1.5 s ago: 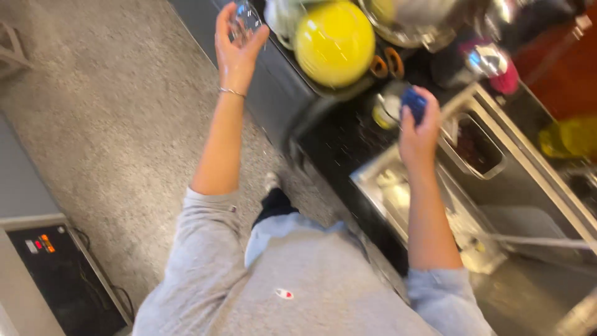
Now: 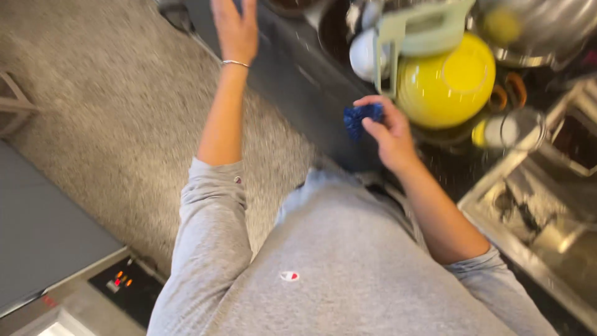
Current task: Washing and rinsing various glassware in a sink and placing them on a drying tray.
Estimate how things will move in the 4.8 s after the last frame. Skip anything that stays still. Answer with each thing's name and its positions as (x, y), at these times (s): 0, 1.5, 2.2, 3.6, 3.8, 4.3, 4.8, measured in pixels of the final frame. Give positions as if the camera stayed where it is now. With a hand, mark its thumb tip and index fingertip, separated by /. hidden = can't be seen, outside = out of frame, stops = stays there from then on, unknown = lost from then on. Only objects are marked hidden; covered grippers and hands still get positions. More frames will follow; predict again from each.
blue scrubbing sponge: (362, 118) outside outside outside outside outside outside
steel jigger: hidden (588, 266) (533, 242) outside outside outside outside
right hand: (365, 124)/(362, 107) outside outside outside outside outside outside

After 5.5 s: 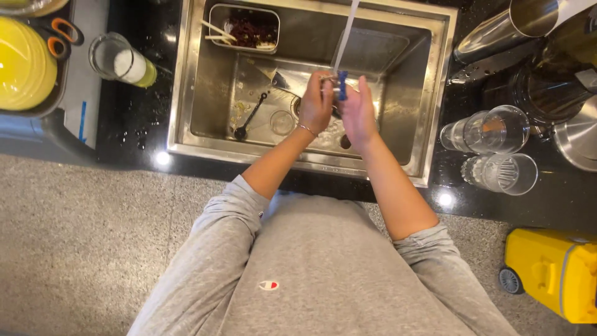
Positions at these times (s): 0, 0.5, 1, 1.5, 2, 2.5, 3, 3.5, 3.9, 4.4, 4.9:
blue scrubbing sponge: (342, 86) (335, 88) (330, 92) (322, 92) (329, 90) (328, 94) (345, 91) (361, 89) (323, 90) (331, 82) (328, 87)
steel jigger: (329, 89) (321, 90) (316, 77) (302, 90) (318, 67) (320, 73) (332, 80) (327, 91) (318, 96) (315, 89) (317, 91)
left hand: (326, 80)/(329, 78) (337, 68)/(336, 93) (333, 77)/(335, 77) (326, 68)/(322, 93) (325, 67)/(332, 72) (327, 71)/(327, 78) (340, 103)/(342, 78) (320, 80)/(333, 90) (319, 77)/(330, 95) (321, 72)/(332, 85) (323, 72)/(333, 85)
right hand: (349, 85)/(325, 89) (318, 116)/(327, 96) (336, 103)/(326, 91) (312, 123)/(316, 97) (326, 100)/(323, 87) (341, 87)/(321, 82) (349, 84)/(340, 89) (381, 78)/(373, 79) (327, 104)/(329, 98) (311, 109)/(320, 100) (316, 105)/(327, 82)

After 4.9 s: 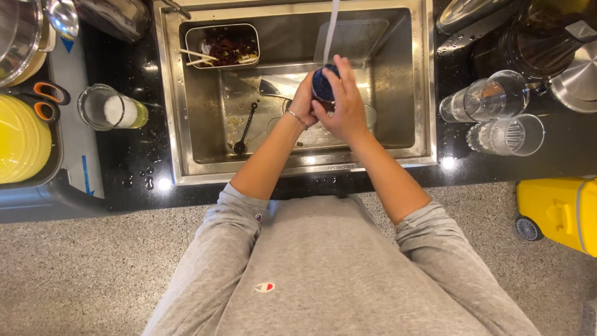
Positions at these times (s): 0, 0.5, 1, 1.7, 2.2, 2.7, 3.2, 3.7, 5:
blue scrubbing sponge: (324, 83) (323, 89) (337, 85) (354, 79) (342, 82) (347, 76) (328, 85) (351, 93) (359, 113)
steel jigger: (319, 93) (327, 81) (335, 81) (325, 86) (326, 81) (317, 87) (318, 83) (334, 78) (323, 70)
left hand: (315, 68)/(327, 79) (318, 67)/(331, 79) (331, 71)/(332, 77) (331, 77)/(329, 78) (328, 102)/(329, 78) (337, 104)/(322, 73) (317, 83)/(323, 73) (338, 56)/(341, 62) (319, 72)/(316, 55)
right hand: (315, 103)/(323, 79) (317, 103)/(322, 90) (348, 70)/(333, 82) (357, 73)/(357, 72) (336, 75)/(328, 82) (366, 69)/(352, 66) (321, 92)/(324, 81) (353, 89)/(354, 94) (362, 107)/(360, 112)

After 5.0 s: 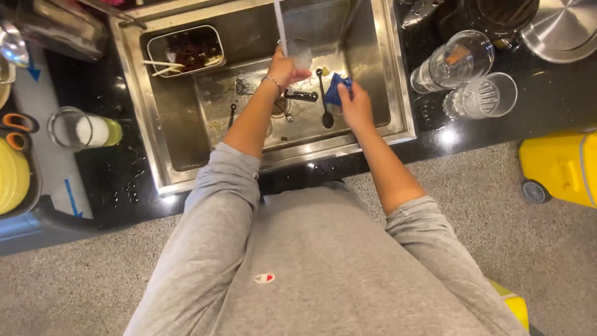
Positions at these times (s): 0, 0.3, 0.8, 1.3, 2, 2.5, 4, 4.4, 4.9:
blue scrubbing sponge: (338, 91) (337, 87) (335, 86) (337, 84) (339, 83) (339, 81) (341, 76) stops
steel jigger: (298, 56) (300, 47) (279, 48) (289, 34) (291, 40) (300, 32) (275, 30) (295, 19) (297, 23)
left hand: (294, 58)/(288, 42) (295, 45)/(290, 29) (263, 35)/(276, 29) (298, 29)/(293, 17) (267, 25)/(286, 22) (279, 18)/(295, 10) (251, 14)/(281, 19) (276, 15)/(297, 12) (286, 16)/(292, 11)
right hand: (339, 83)/(339, 89) (338, 82)/(336, 86) (337, 80)/(336, 83) (338, 79)/(337, 82) (339, 78)/(337, 81) (340, 76)/(339, 79) (343, 71)/(341, 75) stops

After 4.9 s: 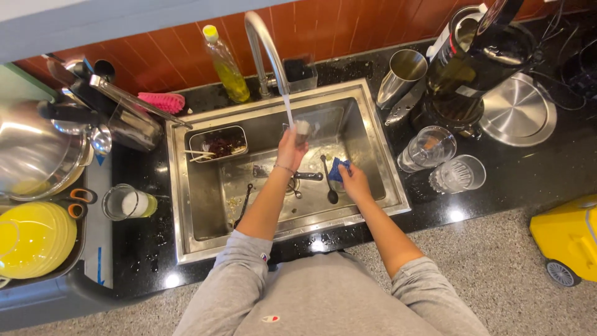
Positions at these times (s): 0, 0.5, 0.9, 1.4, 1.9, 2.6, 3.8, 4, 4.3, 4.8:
blue scrubbing sponge: (339, 170) (339, 171) (337, 171) (338, 169) (338, 170) (336, 170) (335, 187) (334, 187) (333, 186) (304, 186)
steel jigger: (301, 133) (297, 121) (300, 124) (292, 131) (309, 134) (297, 143) (269, 185) (268, 187) (263, 182) (230, 190)
left hand: (293, 128)/(297, 124) (306, 118)/(305, 122) (289, 109)/(303, 112) (277, 119)/(293, 122) (316, 136)/(299, 137) (285, 135)/(296, 137) (257, 181)/(272, 179) (255, 186)/(270, 183) (248, 183)/(259, 179) (239, 193)/(222, 183)
right hand: (340, 165)/(339, 169) (340, 165)/(339, 168) (339, 165)/(338, 170) (339, 165)/(339, 170) (338, 166)/(338, 169) (338, 166)/(338, 170) (334, 181)/(333, 184) (336, 182)/(332, 183) (334, 181)/(331, 182) (306, 178)/(303, 180)

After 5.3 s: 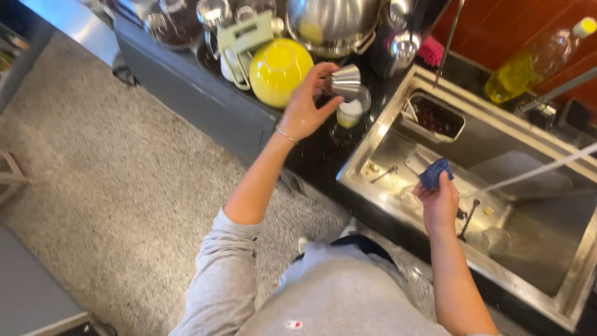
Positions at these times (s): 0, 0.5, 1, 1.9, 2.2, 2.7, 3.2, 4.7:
blue scrubbing sponge: (435, 174) (380, 130) (360, 128) (341, 134) (403, 173) (542, 263) (520, 272) (530, 272)
steel jigger: (341, 82) outside (291, 6) hidden hidden hidden hidden hidden
tall clear drinking glass: (494, 242) (494, 242) (494, 242) (494, 242) (494, 242) (494, 242) (494, 242) (483, 199)
left hand: (342, 101)/(334, 68) (275, 3)/outside (282, 1)/outside (308, 8)/(304, 9) (353, 101)/(359, 89) (465, 242)/(468, 233) unknown
right hand: (447, 175)/(433, 175) (389, 130)/(377, 133) (367, 127)/(356, 129) (349, 134)/(341, 132) (411, 177)/(402, 172) (540, 265)/(558, 261) (543, 277)/(528, 267) (539, 267)/(530, 267)

